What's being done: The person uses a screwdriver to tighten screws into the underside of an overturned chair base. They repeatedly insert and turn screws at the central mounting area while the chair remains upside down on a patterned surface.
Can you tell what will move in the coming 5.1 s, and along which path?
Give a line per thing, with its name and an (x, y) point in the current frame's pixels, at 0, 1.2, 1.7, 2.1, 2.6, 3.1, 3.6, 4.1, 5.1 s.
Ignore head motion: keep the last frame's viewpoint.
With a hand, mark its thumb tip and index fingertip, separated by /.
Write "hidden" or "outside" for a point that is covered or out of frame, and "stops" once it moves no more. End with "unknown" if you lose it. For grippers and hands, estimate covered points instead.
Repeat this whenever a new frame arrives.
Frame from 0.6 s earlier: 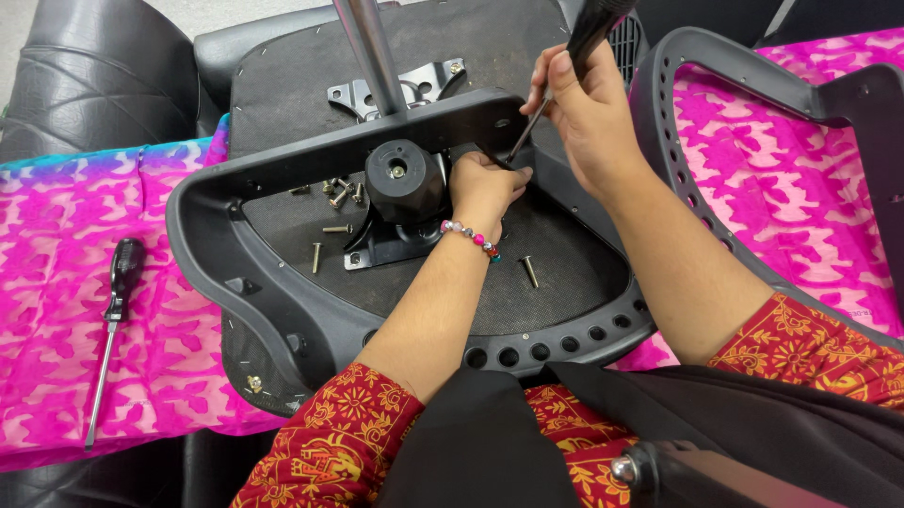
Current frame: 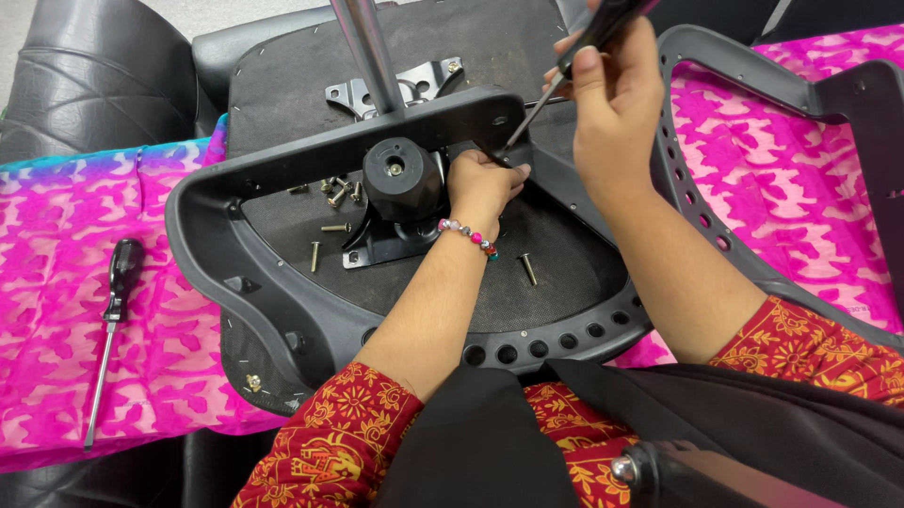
black-handled screwdriver: (573, 59) (552, 68) (532, 69) (515, 74) (510, 66) (514, 68) (530, 71) (546, 78) (522, 100)
small silver screw: hidden hidden hidden (498, 157) (498, 156) (501, 155) (497, 154) (485, 162) (451, 183)
left hand: (525, 170)/(510, 161) (498, 153)/(495, 157) (500, 152)/(497, 158) (500, 149)/(498, 160) (500, 153)/(501, 161) (501, 148)/(510, 161) (498, 159)/(506, 156) (500, 168)/(513, 169) (481, 260)/(499, 274)
right hand: (585, 46)/(590, 18) (532, 92)/(553, 60) (504, 98)/(514, 71) (482, 110)/(532, 26) (496, 97)/(547, 9) (484, 79)/(523, 1) (475, 79)/outside (544, 66)/(543, 16) (504, 116)/(493, 72)

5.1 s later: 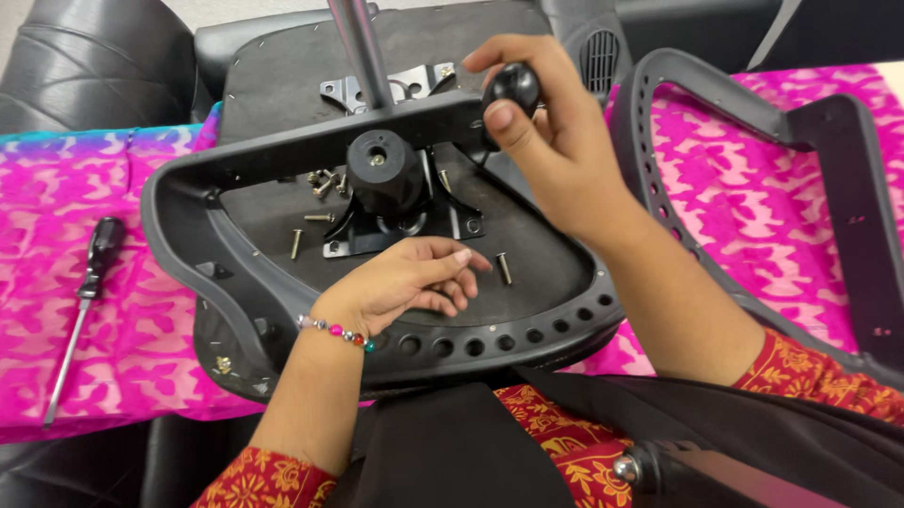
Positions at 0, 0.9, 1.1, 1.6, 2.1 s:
black-handled screwdriver: (506, 102) (529, 88) (525, 86) (534, 87) (491, 92)
left hand: (466, 256)/(482, 272) (510, 209)/(494, 209) (504, 192)/(516, 194) (493, 166)/(505, 171) (488, 164)/(493, 169)
right hand: (489, 112)/(483, 78) (505, 99)/(553, 18) (497, 107)/(550, 37) (488, 115)/(524, 86) (472, 135)/(497, 118)

